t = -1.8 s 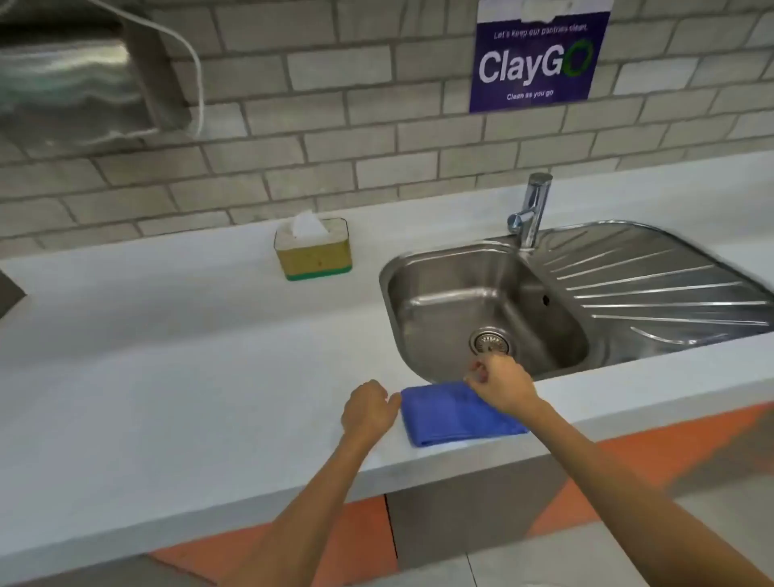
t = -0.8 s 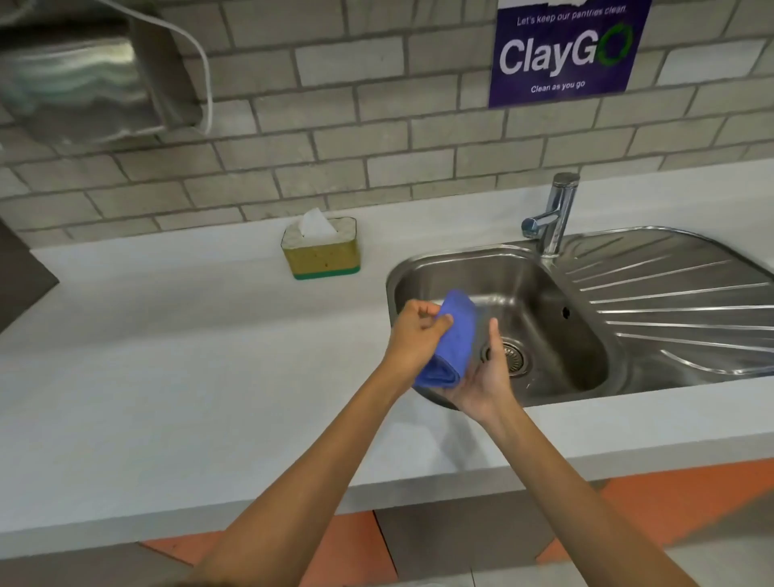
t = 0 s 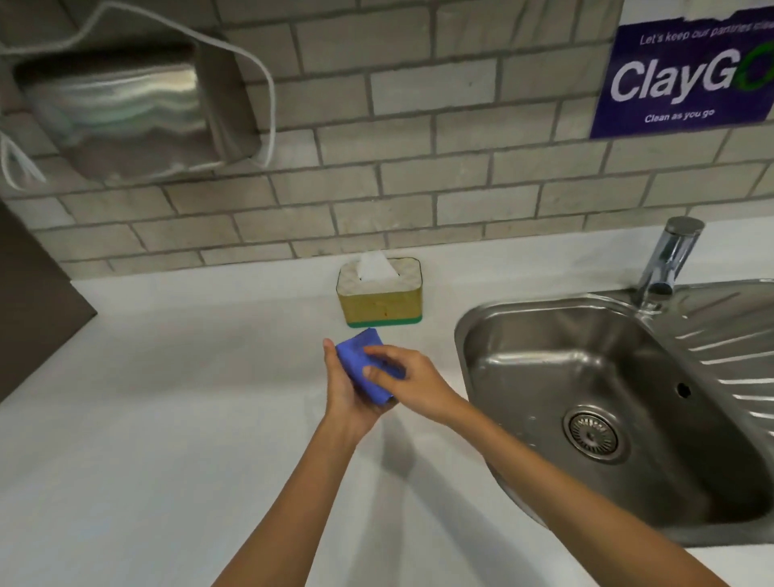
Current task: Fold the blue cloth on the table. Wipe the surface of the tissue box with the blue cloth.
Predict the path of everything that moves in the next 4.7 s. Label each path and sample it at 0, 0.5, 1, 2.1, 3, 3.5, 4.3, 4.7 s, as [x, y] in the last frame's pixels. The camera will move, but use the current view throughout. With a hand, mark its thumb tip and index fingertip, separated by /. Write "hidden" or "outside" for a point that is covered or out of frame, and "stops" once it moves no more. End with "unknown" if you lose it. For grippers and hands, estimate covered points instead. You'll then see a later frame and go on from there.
blue cloth: [365, 366] [308, 317] [334, 304] [303, 348] [320, 344] [325, 329] [324, 345] [344, 331]
yellow and green tissue box: [380, 292] [380, 292] [383, 293] [373, 366] [374, 359] stops
left hand: [332, 337]/[383, 344] [310, 304]/[316, 306] [338, 291]/[337, 294] [310, 330]/[316, 346] [331, 343]/[309, 321] [341, 332]/[336, 314] [340, 348]/[336, 330] [355, 333]/[337, 306]
right hand: [364, 369]/[364, 348] [423, 291]/[431, 285] [418, 300]/[421, 289] [414, 344]/[425, 341] [404, 323]/[424, 317] [405, 323]/[426, 317] [403, 319]/[426, 312] [402, 320]/[408, 328]

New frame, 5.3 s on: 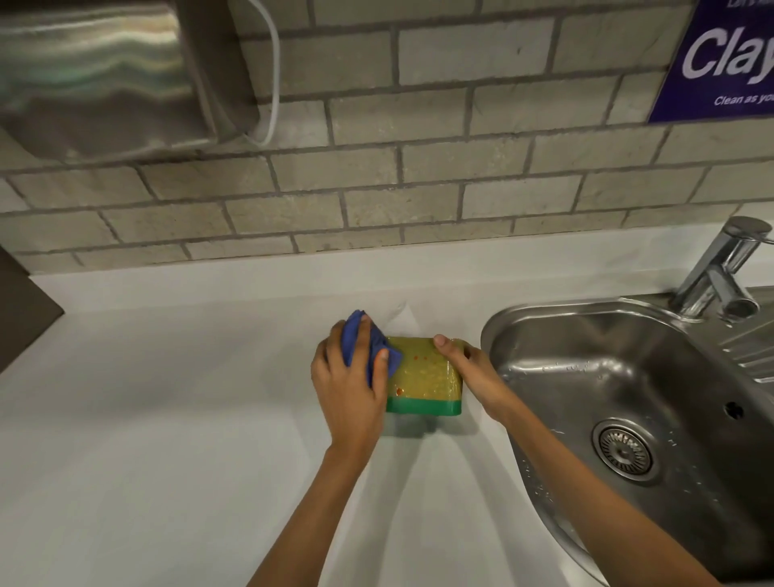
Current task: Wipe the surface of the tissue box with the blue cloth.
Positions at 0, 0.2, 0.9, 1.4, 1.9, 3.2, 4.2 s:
blue cloth: [369, 347] [396, 365] [354, 376] [357, 365] [375, 357] [382, 387] [336, 393]
yellow and green tissue box: [402, 374] [404, 375] [398, 373] [396, 369] [399, 366] [397, 368] [375, 376]
left hand: [380, 346]/[365, 323] [416, 370]/[401, 341] [364, 378]/[348, 348] [369, 362]/[351, 337] [395, 357]/[379, 336] [399, 392]/[379, 358] [351, 380]/[324, 366]
right hand: [432, 336]/[429, 349] [438, 335]/[431, 350] [435, 337]/[426, 348] [432, 335]/[426, 344] [441, 333]/[433, 341] [434, 335]/[430, 348] [396, 403]/[435, 349]

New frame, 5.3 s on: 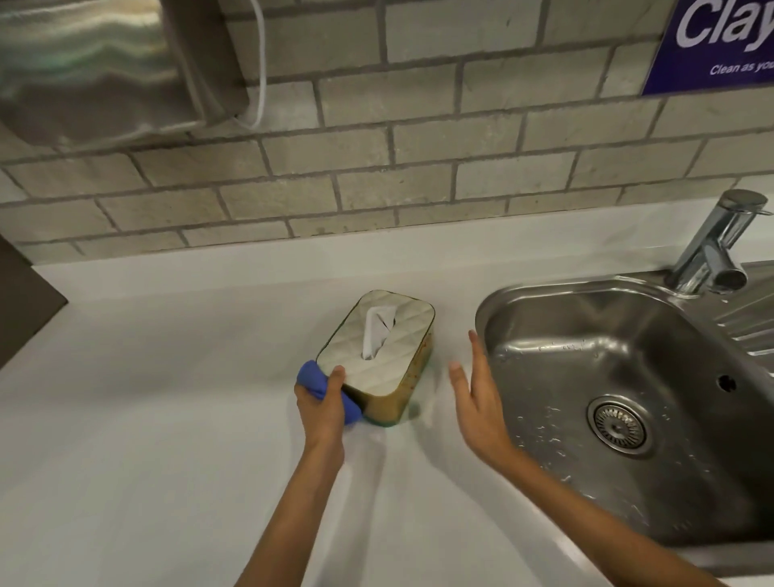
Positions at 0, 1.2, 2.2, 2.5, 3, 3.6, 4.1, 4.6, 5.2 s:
blue cloth: [327, 390] [319, 382] [350, 336] [340, 346] [345, 349] [357, 339] [355, 349] [371, 355] [369, 339]
yellow and green tissue box: [379, 357] [390, 370] [397, 358] [397, 355] [395, 354] stops
left hand: [338, 367]/[312, 369] [323, 343]/[325, 359] [361, 335]/[353, 308] [352, 346]/[336, 316] [358, 350]/[345, 323] [391, 340]/[376, 318] [376, 342]/[334, 317] [381, 351]/[360, 329] [387, 328]/[364, 310]
right hand: [449, 362]/[466, 329] [440, 341]/[447, 329] [430, 316]/[417, 330] [432, 315]/[417, 327] [433, 316]/[418, 330] [432, 313]/[418, 330] [433, 318]/[425, 331] stops

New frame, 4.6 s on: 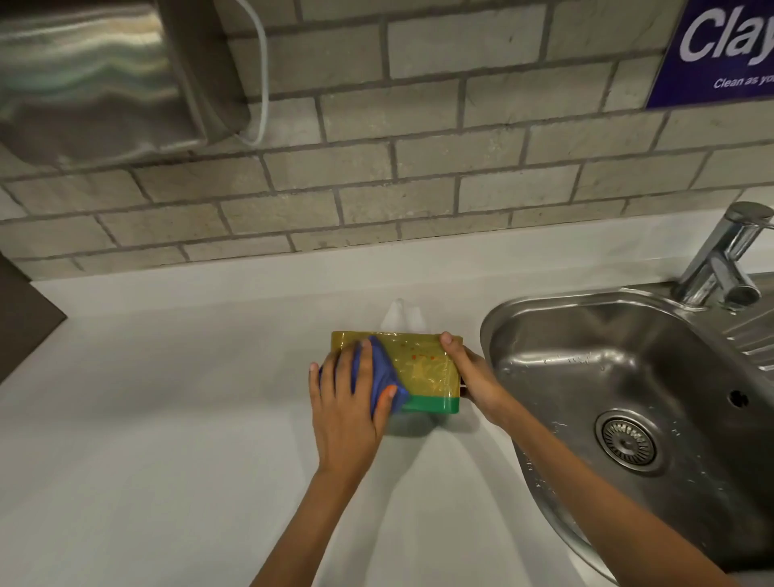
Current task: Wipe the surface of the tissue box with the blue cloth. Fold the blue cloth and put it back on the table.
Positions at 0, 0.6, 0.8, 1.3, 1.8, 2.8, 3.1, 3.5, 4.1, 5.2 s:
blue cloth: [376, 375] [373, 359] [409, 377] [385, 383] [422, 380] [414, 390] [388, 350] [364, 367] [349, 390] [506, 515]
yellow and green tissue box: [397, 370] [394, 369] [393, 370] [392, 371] [393, 365] [387, 354] [393, 350] [403, 347] [381, 353] [382, 362]
left hand: [386, 372]/[364, 348] [392, 349]/[369, 328] [440, 378]/[413, 347] [397, 382]/[375, 355] [457, 381]/[430, 346] [444, 398]/[420, 357] [407, 344]/[371, 324] [391, 344]/[374, 356] [324, 363]/[326, 370] [473, 502]/[502, 506]
right hand: [438, 335]/[430, 346] [434, 337]/[429, 347] [440, 337]/[429, 347] [447, 339]/[433, 346] [443, 335]/[432, 345] [440, 333]/[431, 349] [427, 331]/[443, 333] [429, 359]/[446, 331] [364, 442]/[406, 374] [518, 503]/[523, 494]

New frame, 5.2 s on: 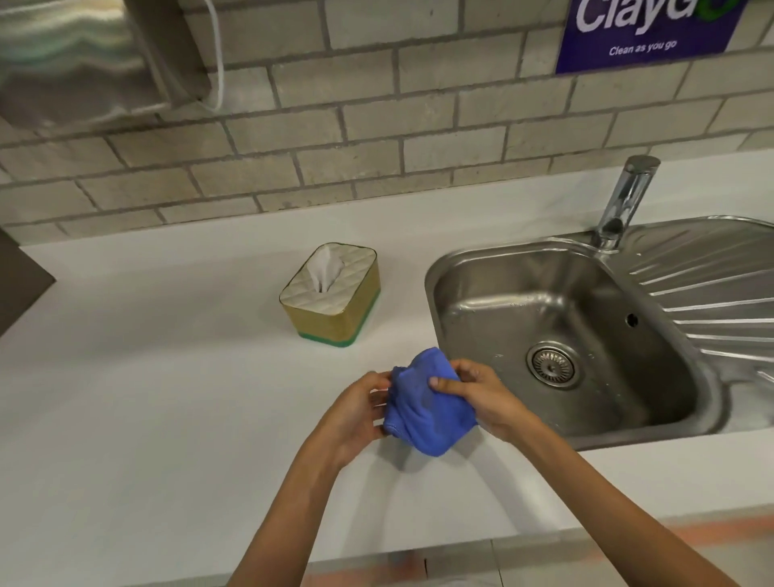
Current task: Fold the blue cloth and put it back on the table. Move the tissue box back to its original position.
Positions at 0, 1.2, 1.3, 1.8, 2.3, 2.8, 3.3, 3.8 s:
blue cloth: [428, 403] [534, 473] [533, 471] [529, 478] [529, 478] hidden hidden hidden
yellow and green tissue box: [331, 294] [331, 294] [331, 294] [331, 294] [329, 294] [350, 279] [353, 245] [352, 238]
left hand: [391, 381]/[413, 383] [481, 453]/[466, 430] [479, 451]/[464, 433] [377, 360]/[367, 358] [315, 305]/[299, 321] [311, 280]/[304, 274] [309, 230]/[301, 242] [309, 221]/[300, 232]
right hand: [426, 381]/[432, 376] [577, 443]/[610, 434] [578, 442]/[612, 431] [488, 351]/[497, 344] [388, 286]/[405, 280] [367, 275]/[395, 251] [371, 245]/[386, 232] [368, 239]/[391, 227]

